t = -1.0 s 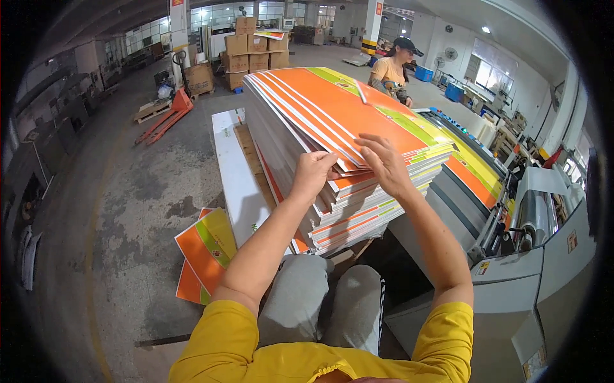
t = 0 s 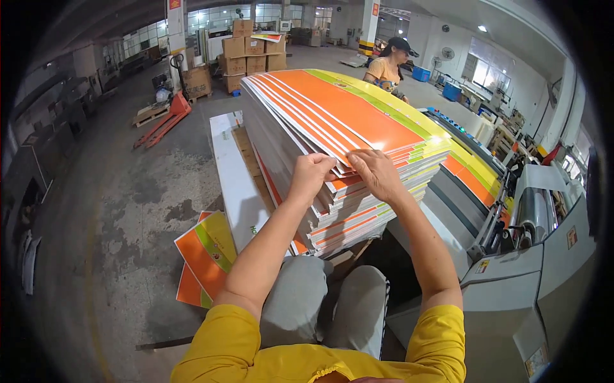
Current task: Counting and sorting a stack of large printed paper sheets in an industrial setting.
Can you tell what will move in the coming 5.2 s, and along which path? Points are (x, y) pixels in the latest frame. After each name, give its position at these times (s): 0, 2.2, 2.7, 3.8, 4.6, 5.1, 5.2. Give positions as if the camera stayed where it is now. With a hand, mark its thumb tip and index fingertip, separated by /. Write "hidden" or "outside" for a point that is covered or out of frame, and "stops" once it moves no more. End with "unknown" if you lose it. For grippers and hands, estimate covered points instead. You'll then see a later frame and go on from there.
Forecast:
orange and yellow printed sheets: (342, 111) (296, 127) (329, 119) (346, 119) (340, 117) (336, 112) (333, 111)
left hand: (333, 157)/(337, 164) (346, 159)/(348, 172) (325, 156)/(333, 167) (329, 161)/(330, 164) (309, 159)/(311, 151) (330, 161)/(315, 152) (332, 161)/(312, 149)

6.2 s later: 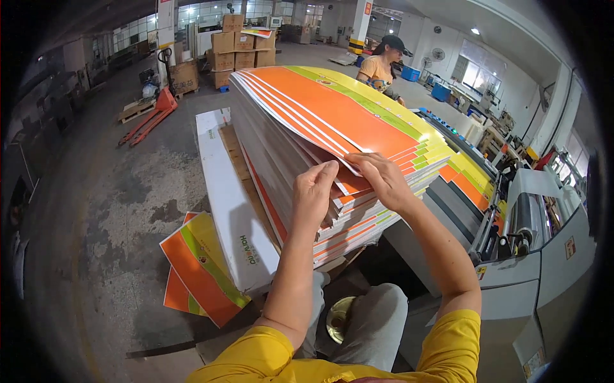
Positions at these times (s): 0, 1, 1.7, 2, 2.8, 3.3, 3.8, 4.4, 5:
orange and yellow printed sheets: (341, 112) (343, 115) (358, 114) (358, 119) (358, 115) (358, 113) (359, 114) (364, 120) (366, 123)
left hand: (336, 165)/(340, 168) (325, 171)/(312, 155) (333, 199)/(334, 185) (337, 178)/(333, 176) (334, 198)/(335, 182) (335, 195)/(332, 185) (335, 199)/(333, 191) (333, 193)/(329, 190) (335, 185)/(334, 176)
right hand: (358, 167)/(352, 154) (363, 177)/(349, 157) (372, 138)/(367, 139) (356, 170)/(351, 164) (362, 157)/(358, 153) (366, 155)/(360, 151) (367, 157)/(362, 151) (359, 184)/(349, 169) (349, 186)/(354, 175)

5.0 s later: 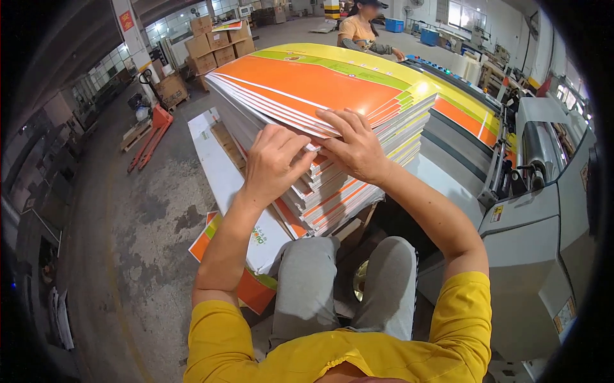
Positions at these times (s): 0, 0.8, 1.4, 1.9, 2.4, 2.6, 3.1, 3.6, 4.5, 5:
orange and yellow printed sheets: (324, 84) (317, 83) (312, 83) (302, 89) (308, 82) (308, 86) (308, 83) (308, 82) (305, 84) (304, 77)
left hand: (308, 153)/(304, 144) (260, 146)/(265, 162) (254, 151)/(259, 166) (226, 169)/(252, 182) (271, 140)/(296, 143) (292, 134)/(302, 130) (301, 137)/(304, 131) (304, 132)/(308, 129) (304, 131)/(310, 136) (306, 131)/(311, 138)
right hand: (326, 150)/(327, 138) (328, 153)/(330, 141) (313, 134)/(319, 131) (321, 148)/(325, 142) (320, 124)/(325, 121) (318, 141)/(323, 136) (312, 134)/(321, 133) (315, 124)/(324, 128) (323, 131)/(316, 117) (319, 107)/(318, 98)

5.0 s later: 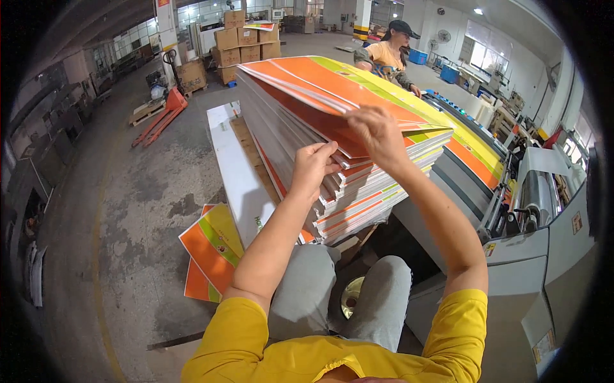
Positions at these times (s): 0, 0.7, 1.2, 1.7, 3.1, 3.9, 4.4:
left hand: (335, 142)/(338, 150) (333, 142)/(341, 144) (337, 146)/(341, 153) (340, 148)/(342, 153) (330, 147)/(320, 138) (333, 142)/(338, 143) (333, 141)/(334, 144)
right hand: (353, 123)/(353, 114) (344, 138)/(355, 147) (366, 106)/(359, 111) (354, 140)/(350, 138) (344, 155)/(349, 149) (348, 141)/(351, 143) (354, 140)/(351, 126)

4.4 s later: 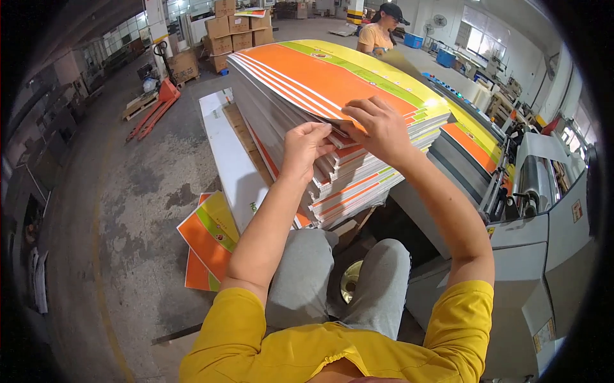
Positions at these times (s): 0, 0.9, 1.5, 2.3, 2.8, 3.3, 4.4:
orange and yellow printed sheets: (338, 80) (342, 80) (349, 78) (345, 81) (334, 81) (335, 80) (321, 81)
left hand: (328, 124)/(330, 127) (328, 126)/(332, 128) (335, 126)/(338, 134) (284, 112)/(327, 124) (235, 176)/(319, 157) unknown
right hand: (350, 122)/(346, 108) (341, 128)/(349, 130) (352, 104)/(348, 99) (340, 122)/(334, 116) (349, 127)/(343, 121) (344, 137)/(344, 131) (346, 138)/(347, 131)

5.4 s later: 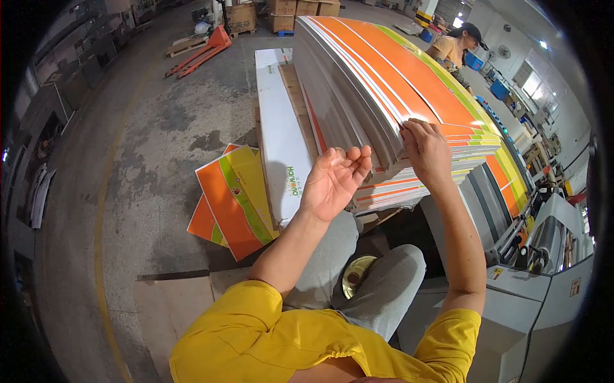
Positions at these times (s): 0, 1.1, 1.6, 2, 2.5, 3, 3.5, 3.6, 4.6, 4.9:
orange and yellow printed sheets: (405, 75) (404, 76) (401, 72) (407, 72) (415, 81) (415, 78) (416, 70) (419, 63) (420, 74) (417, 80)
left hand: (327, 148)/(329, 166) (300, 150)/(330, 187) (300, 148)/(330, 190) (354, 119)/(391, 132) (398, 114)/(405, 116) (395, 114)/(403, 115) (399, 114)/(399, 111) (397, 111)/(394, 110) (395, 117)/(382, 102) (392, 115)/(394, 113)
right hand: (405, 131)/(407, 125) (404, 145)/(410, 139) (426, 114)/(431, 131) (424, 114)/(432, 124) (420, 113)/(420, 118) (412, 115)/(418, 119) (433, 96)/(426, 92) (463, 72)/(446, 70) (418, 110)/(412, 105) (413, 121)/(411, 119)

